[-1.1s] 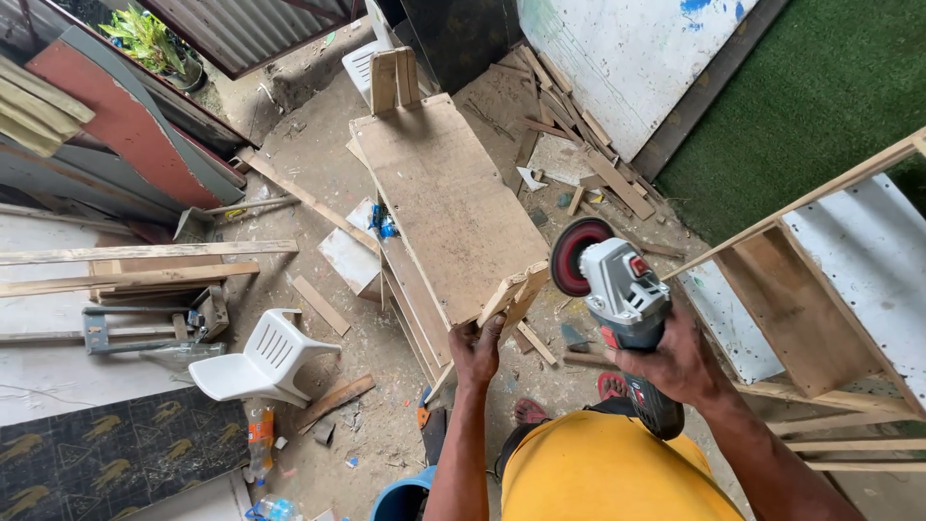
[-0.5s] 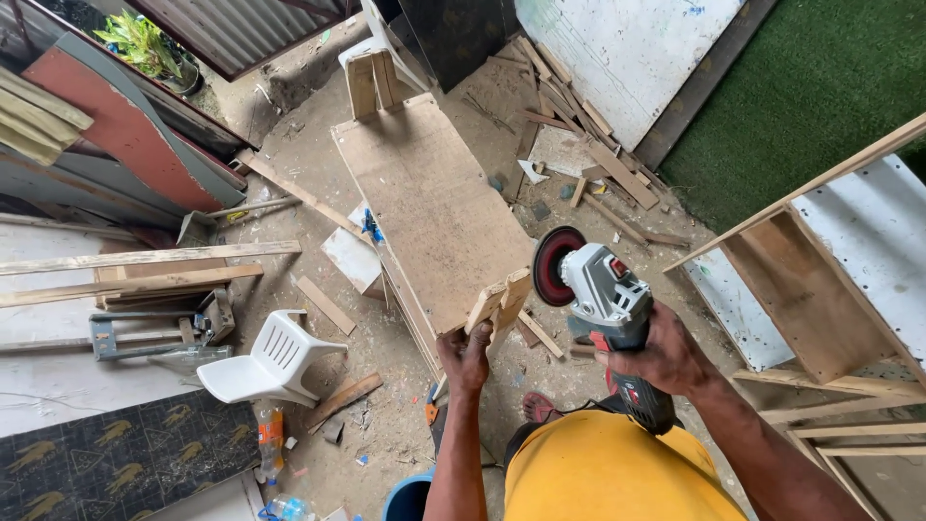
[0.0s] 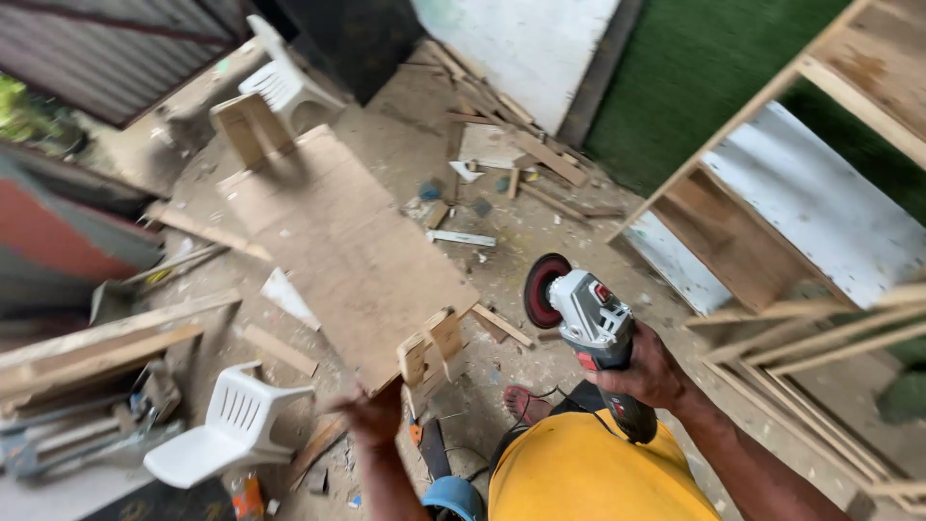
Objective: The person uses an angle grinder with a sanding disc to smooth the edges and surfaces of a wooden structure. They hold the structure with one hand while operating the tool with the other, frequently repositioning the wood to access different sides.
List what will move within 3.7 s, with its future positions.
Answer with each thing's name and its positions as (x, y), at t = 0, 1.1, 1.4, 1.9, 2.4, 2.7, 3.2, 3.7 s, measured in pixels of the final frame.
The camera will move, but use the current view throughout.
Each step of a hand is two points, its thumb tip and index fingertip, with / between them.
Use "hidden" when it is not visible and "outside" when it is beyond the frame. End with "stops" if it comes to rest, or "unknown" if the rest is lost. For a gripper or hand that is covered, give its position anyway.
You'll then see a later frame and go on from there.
angle grinder with sanding disc: (590, 330) (861, 464) (896, 466) outside outside outside (849, 459) (549, 306)
wooden plywood shelf unit: (350, 258) (549, 176) (616, 175) (622, 184) (692, 222) (731, 223) (688, 225) (688, 225)
left hand: (336, 399)/(373, 349) (587, 229)/(581, 236) (635, 190)/(634, 189) (657, 195)/(659, 191) (725, 246)/(707, 232) (750, 223)/(728, 219) (540, 409)/(544, 418) (464, 512)/(469, 515)
right hand: (591, 375)/(581, 346) (834, 465)/(837, 440) (880, 477)/(882, 439) (917, 501)/(917, 462) outside outside (786, 481)/(780, 448) (552, 342)/(563, 297)

